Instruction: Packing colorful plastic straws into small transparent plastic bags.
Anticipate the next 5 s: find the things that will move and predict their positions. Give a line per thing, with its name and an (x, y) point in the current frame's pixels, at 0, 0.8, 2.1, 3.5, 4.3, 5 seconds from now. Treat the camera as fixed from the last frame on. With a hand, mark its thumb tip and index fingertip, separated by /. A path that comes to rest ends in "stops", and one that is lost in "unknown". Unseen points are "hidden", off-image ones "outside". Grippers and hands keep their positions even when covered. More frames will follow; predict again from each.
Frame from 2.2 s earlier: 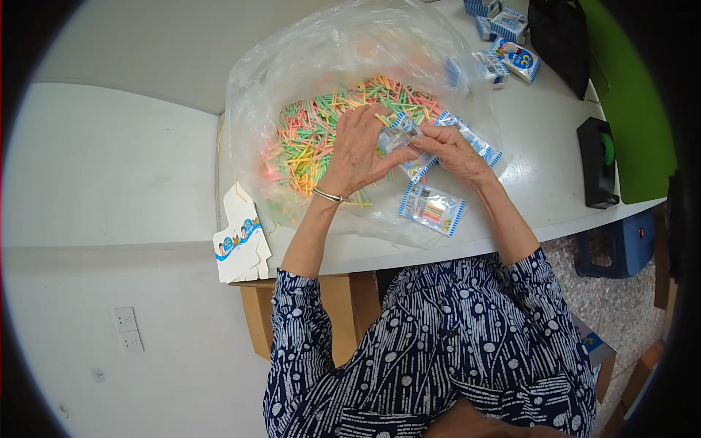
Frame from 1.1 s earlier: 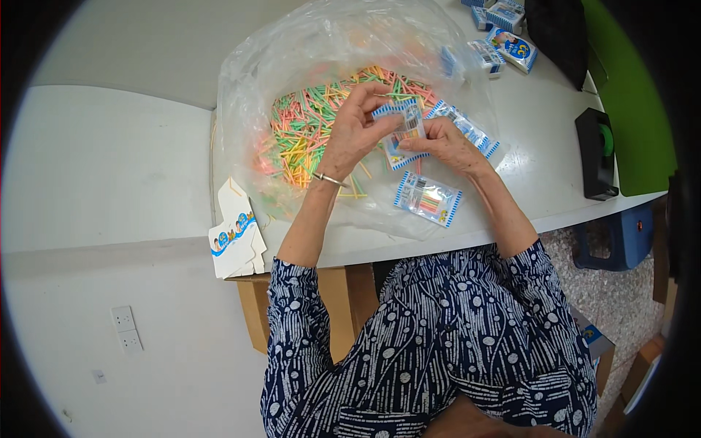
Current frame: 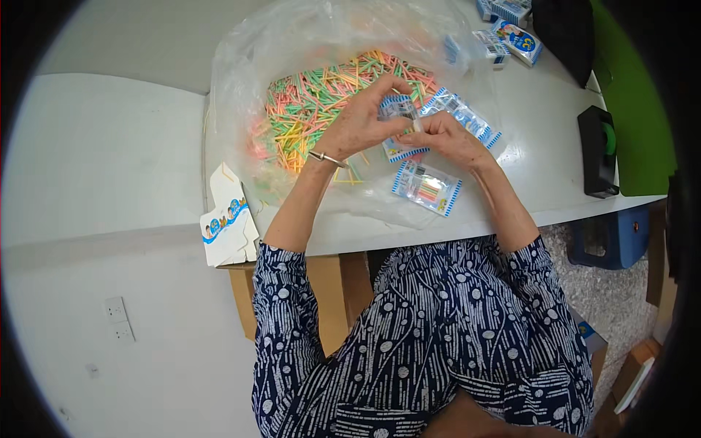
small clear bag with blue striped edges: (402, 128) (399, 145) (416, 183) stops
small clear bag with blue striped edges: (464, 118) (464, 118) (428, 139) (411, 94) (379, 68) (383, 112)
bunch of colorful straws: hidden hidden hidden hidden (354, 90) (320, 82)
left hand: (405, 122)/(405, 95) (402, 140)/(394, 100) (410, 117)/(407, 111) (335, 89)/(329, 85) (354, 79)/(360, 79) (303, 63)/(322, 63)
right hand: (403, 143)/(400, 145) (408, 151)/(402, 145) (432, 124)/(433, 124) (420, 94)/(411, 99) (383, 72)/(372, 74) (397, 105)/(392, 113)

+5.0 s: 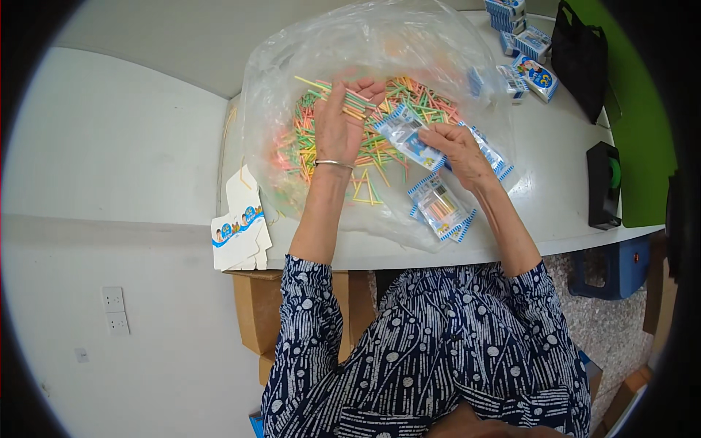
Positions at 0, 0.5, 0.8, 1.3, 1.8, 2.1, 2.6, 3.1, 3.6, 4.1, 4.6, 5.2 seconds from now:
small clear bag with blue striped edges: (410, 138) (418, 152) (418, 159) (426, 160) (425, 167) (429, 166) (425, 174) (425, 169) (427, 169) (421, 167) (397, 134) (407, 138)
bunch of colorful straws: (353, 102) (369, 112) (376, 113) (378, 119) (374, 131) (373, 136) (377, 130) (375, 137) (390, 143) (402, 152) hidden hidden
left hand: (339, 82)/(357, 84) (375, 95)/(396, 102) (385, 97)/(405, 110) (390, 108)/(413, 114) (383, 125)/(395, 123) (387, 130)/(398, 130) (391, 120)/(411, 122) (388, 126)/(406, 130) (392, 127)/(417, 128) (399, 131)/(419, 129) (392, 132)/(380, 104) (413, 131)/(404, 109)
right hand: (423, 132)/(417, 140) (426, 147)/(420, 154) (426, 153)/(427, 165) (433, 154)/(423, 158) (432, 160)/(424, 163) (435, 159)/(426, 163) (429, 167)/(427, 175) (434, 160)/(426, 166) (434, 163)/(427, 169) (426, 161)/(417, 158) (406, 129)/(397, 126) (414, 155)/(415, 160)

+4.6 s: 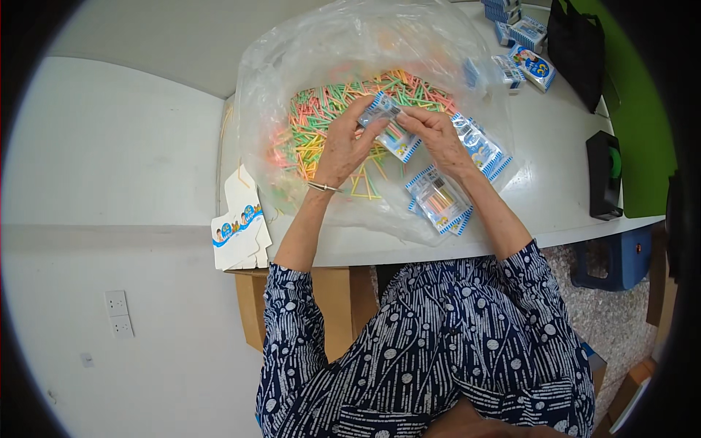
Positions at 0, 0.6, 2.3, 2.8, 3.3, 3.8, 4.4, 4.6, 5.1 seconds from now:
small clear bag with blue striped edges: (391, 127) (402, 132) (416, 168) (409, 166) (399, 168) (405, 174) (411, 174) (412, 174) (416, 177)
few yellow and pink straws: hidden hidden (343, 168) (333, 158) (329, 129) (367, 133) hidden hidden hidden
left hand: (386, 126)/(373, 98) (407, 124)/(398, 102) (352, 190)/(357, 173) (338, 171)/(336, 155) (336, 131)/(331, 116) (368, 136)/(363, 112) (390, 148)/(397, 141) (400, 155)/(403, 140) (415, 166)/(411, 140)
right hand: (400, 122)/(391, 119) (409, 148)/(411, 153) (425, 174)/(419, 180) (418, 176)/(415, 182) (408, 173)/(401, 175) (412, 180)/(400, 177) (415, 164)/(399, 168) (415, 163)/(399, 166) (416, 187)/(412, 189)

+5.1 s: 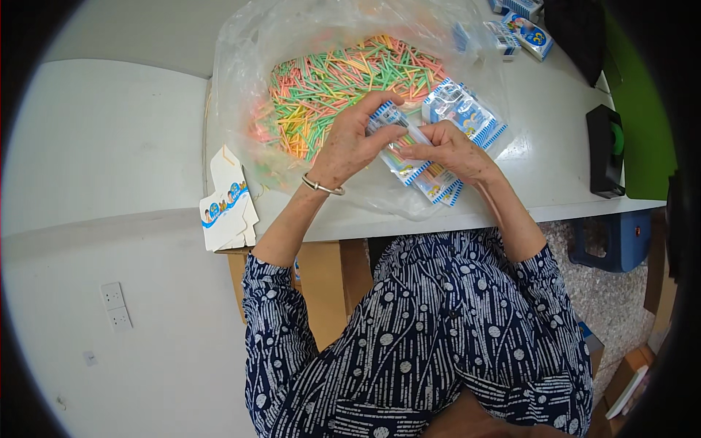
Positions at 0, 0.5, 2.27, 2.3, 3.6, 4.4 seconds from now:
small clear bag with blue striped edges: (401, 143) (406, 124) (420, 171) stops
small clear bag with blue striped edges: (464, 114) (464, 114) (453, 118) (451, 117) (399, 161) (391, 160)
left hand: (402, 134)/(397, 106) (357, 170)/(361, 162) (425, 132)/(415, 108) (424, 127)/(414, 103) (378, 145)/(378, 140) (329, 119)/(330, 96)
right hand: (403, 156)/(401, 158) (413, 137)/(406, 135) (469, 109)/(474, 103) (469, 108)/(474, 101) (401, 146)/(409, 147) (403, 156)/(420, 160)

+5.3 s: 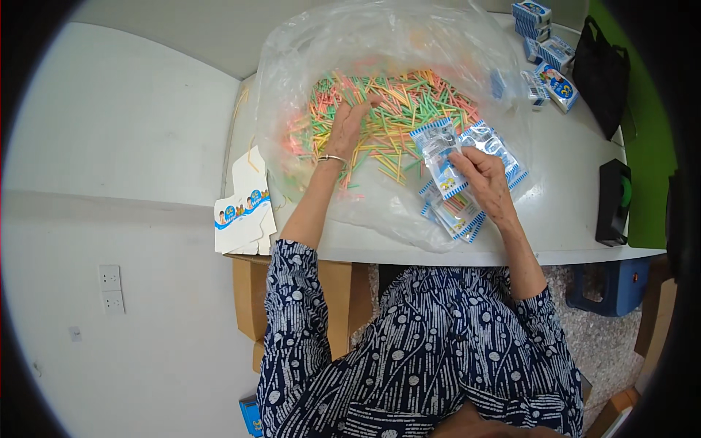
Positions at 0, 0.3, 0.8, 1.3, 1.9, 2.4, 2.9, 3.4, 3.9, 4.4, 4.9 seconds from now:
small clear bag with blue striped edges: (442, 157) (441, 158) (441, 159) (439, 156) (435, 157) (429, 167) (433, 181) (437, 184) (437, 198) stops
bunch of colorful straws: hidden hidden (377, 114) (363, 111) (360, 106) (374, 114) (391, 129) (390, 154) (396, 172) (377, 165) (381, 161)
left hand: (373, 109)/(375, 103) (383, 110)/(381, 103) (385, 114)/(382, 104) (360, 97)/(373, 98) (359, 91)/(371, 98) (352, 86)/(371, 92) (369, 96)/(396, 107) (373, 127)/(403, 133) (394, 155)/(408, 154) (364, 141)/(390, 144) (366, 134)/(396, 139)
right hand: (453, 159)/(454, 170) (452, 159)/(454, 171) (451, 160)/(458, 176) (452, 157)/(452, 170) (448, 158)/(444, 164) (441, 164)/(444, 176) (442, 175)/(455, 189) (446, 178)/(451, 184) (442, 191)/(448, 198) (444, 187)/(445, 184) (447, 190)/(442, 188)

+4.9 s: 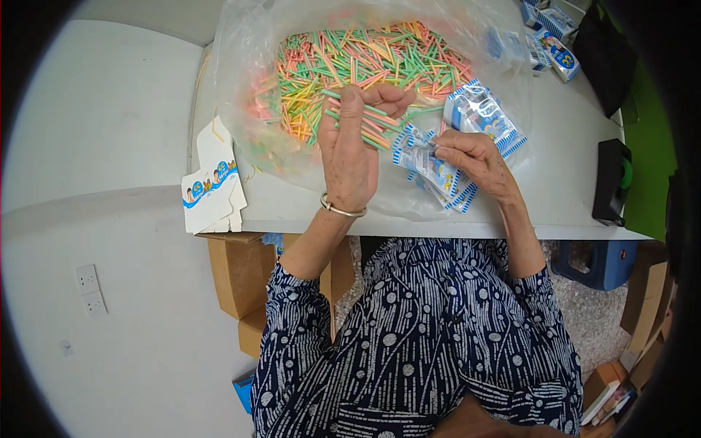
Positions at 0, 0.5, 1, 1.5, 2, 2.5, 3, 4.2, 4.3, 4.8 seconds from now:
small clear bag with blue striped edges: (425, 160) (424, 166) (429, 160) (401, 129) (405, 115) (402, 109) (433, 92) (408, 125) (407, 128) (415, 131)
bunch of colorful straws: (364, 120) (392, 116) (389, 125) (383, 106) hidden hidden hidden hidden hidden hidden
few yellow and green straws: hidden hidden hidden hidden hidden hidden (369, 116) (363, 62) (382, 76) (412, 113)
left hand: (345, 88)/(382, 95) (397, 92)/(408, 109) (384, 101)/(404, 110) (369, 84)/(387, 84) (391, 76)/(392, 62) (406, 92)/(404, 65) (367, 140)/(373, 129) (367, 64)/(355, 35) (376, 70)/(371, 47) (402, 102)/(401, 95)
right hand: (438, 155)/(432, 151) (436, 164)/(432, 159) (435, 151)/(428, 146) (415, 126)/(406, 121) (411, 102)/(401, 94) (414, 120)/(403, 117) (444, 107)/(431, 102) (419, 137)/(411, 134) (418, 139)/(410, 136) (417, 141)/(405, 137)

